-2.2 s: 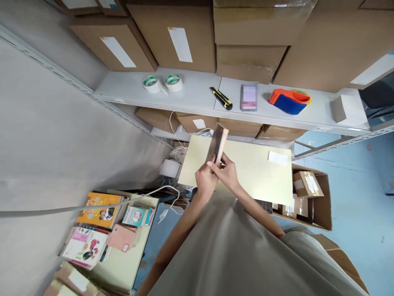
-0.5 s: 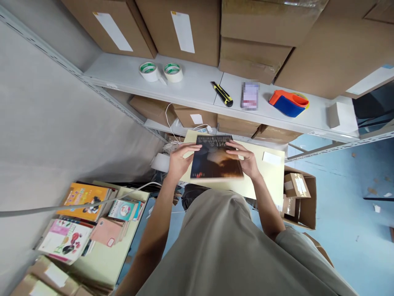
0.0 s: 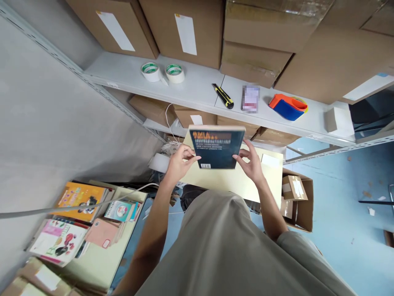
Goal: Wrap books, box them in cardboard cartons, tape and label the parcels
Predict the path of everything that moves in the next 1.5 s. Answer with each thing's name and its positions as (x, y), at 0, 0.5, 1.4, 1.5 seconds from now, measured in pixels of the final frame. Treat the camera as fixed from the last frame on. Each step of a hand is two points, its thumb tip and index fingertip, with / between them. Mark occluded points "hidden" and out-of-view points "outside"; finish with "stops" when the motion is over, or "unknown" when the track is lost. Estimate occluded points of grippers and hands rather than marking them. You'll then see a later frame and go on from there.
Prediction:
dark paperback book: (217, 147) (213, 156) (207, 159) (207, 154)
left hand: (202, 157)/(191, 154) (198, 147)/(192, 160) (203, 156)/(198, 152) (198, 158)/(189, 153)
right hand: (234, 155)/(234, 143) (229, 150)/(236, 162) (215, 159)/(213, 155) unknown

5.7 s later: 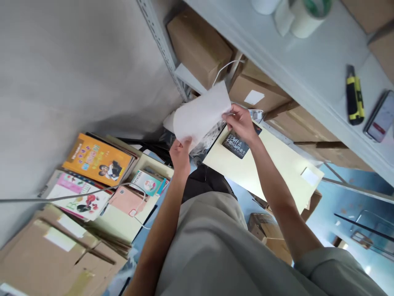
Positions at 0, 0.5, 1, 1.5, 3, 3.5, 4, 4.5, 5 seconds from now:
dark paperback book: (240, 140) (240, 140) (240, 140) (240, 140) (239, 136) (274, 140) (283, 176) (269, 173) (268, 171)
white foam wrapping sheet: (202, 115) (286, 141) (274, 165) (253, 164) (253, 161) (248, 159) stops
right hand: (218, 113)/(223, 115) (331, 142)/(323, 142) (316, 183)/(307, 175) (286, 185)/(287, 182) (239, 156)/(238, 164) unknown

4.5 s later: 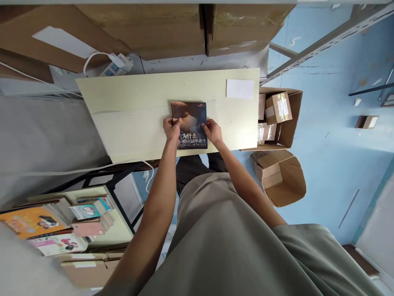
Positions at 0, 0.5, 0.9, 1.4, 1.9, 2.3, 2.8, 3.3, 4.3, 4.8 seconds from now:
dark paperback book: (190, 125) (189, 124) (188, 125) (186, 125) (185, 124) (185, 124) (177, 126) (152, 132) (157, 133) (145, 135)
white foam wrapping sheet: (154, 130) (154, 129) (155, 128) (155, 128) (153, 125) (150, 125) (143, 129) (147, 131) (158, 134) (128, 140)
left hand: (182, 116)/(174, 119) (182, 113)/(172, 117) (182, 113)/(173, 118) (195, 133)/(188, 129) (192, 129)/(191, 134) (209, 133)/(199, 128) (193, 143)/(192, 134) (156, 149)/(154, 148) (145, 135)/(143, 121) (111, 114)/(100, 90)
right hand: (201, 122)/(203, 123) (218, 117)/(217, 121) (220, 119)/(220, 123) (190, 124)/(193, 128) (197, 113)/(203, 115) (193, 111)/(200, 118) (179, 128)/(184, 121) (154, 115)/(157, 99) (148, 120)/(144, 108) (111, 111)/(102, 85)

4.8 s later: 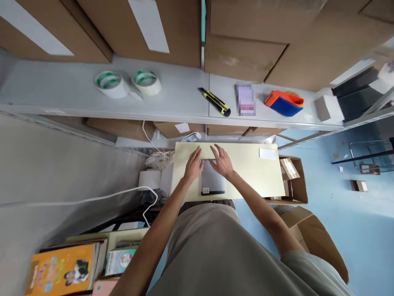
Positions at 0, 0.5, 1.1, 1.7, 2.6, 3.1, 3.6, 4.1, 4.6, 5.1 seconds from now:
yellow and black utility knife: (215, 102) (212, 98) (221, 172) (208, 169) (202, 167) (201, 166) (201, 167) (201, 171) (202, 180) (203, 189)
left hand: (202, 161)/(202, 148) (208, 118)/(208, 97) (202, 174)/(203, 164) (205, 174)/(204, 163) (198, 175)/(200, 163) (200, 173)/(201, 163) (200, 174)/(200, 163) (201, 174)/(200, 161) stops
right hand: (210, 158)/(209, 146) (213, 103)/(213, 97) (218, 177)/(221, 167) (202, 175)/(206, 165) (201, 169)/(205, 161) (201, 169)/(204, 162) (201, 172)/(204, 163) (201, 175)/(203, 166) (203, 185)/(204, 175) (205, 195)/(206, 185)

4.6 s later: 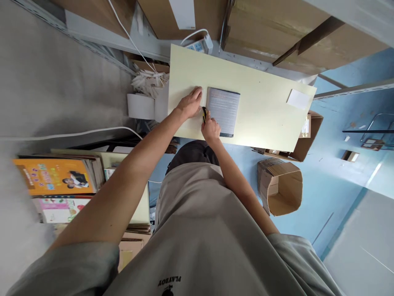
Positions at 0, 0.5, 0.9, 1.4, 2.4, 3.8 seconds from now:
dark paperback book: (222, 112) (222, 112) (222, 112) (222, 112) (228, 114) (353, 88)
white foam wrapping sheet: (223, 112) (223, 112) (223, 112) (223, 112) (230, 114) (370, 84)
yellow and black utility knife: (204, 115) (205, 127) (203, 136) (240, 87) outside outside
left hand: (207, 109)/(207, 90) (208, 107)/(207, 90) (207, 107)/(207, 91) (213, 96)/(214, 73) (215, 119)/(214, 110) (318, 92)/(289, 105)
right hand: (206, 122)/(208, 110) (207, 134)/(208, 123) (206, 144)/(206, 133) (235, 93)/(243, 78) (236, 119)/(238, 116) (345, 91)/(323, 82)

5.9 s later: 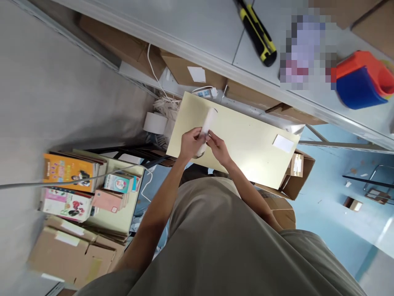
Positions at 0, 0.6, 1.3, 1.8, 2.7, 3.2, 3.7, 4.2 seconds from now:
dark paperback book: (206, 132) (195, 119) (191, 118) (193, 121) (193, 121) (193, 121) hidden hidden
white foam wrapping sheet: (206, 132) (194, 118) (189, 117) (191, 120) (191, 120) (191, 120) hidden hidden
flattened cardboard carton: (71, 259) (71, 259) (71, 259) (71, 259) (56, 287) outside (51, 246) (182, 194)
left hand: (206, 135)/(206, 130) (181, 118)/(182, 120) (174, 140)/(176, 138) (145, 199)/(148, 195) (104, 263)/(110, 263) outside/(80, 293) (83, 280)/(93, 260) (145, 201)/(141, 191)
right hand: (205, 135)/(201, 130) (191, 138)/(189, 128) (182, 144)/(184, 131) (146, 199)/(141, 184) (88, 278)/(98, 260) outside/(39, 282) (107, 220)/(121, 181) (234, 189)/(236, 180)

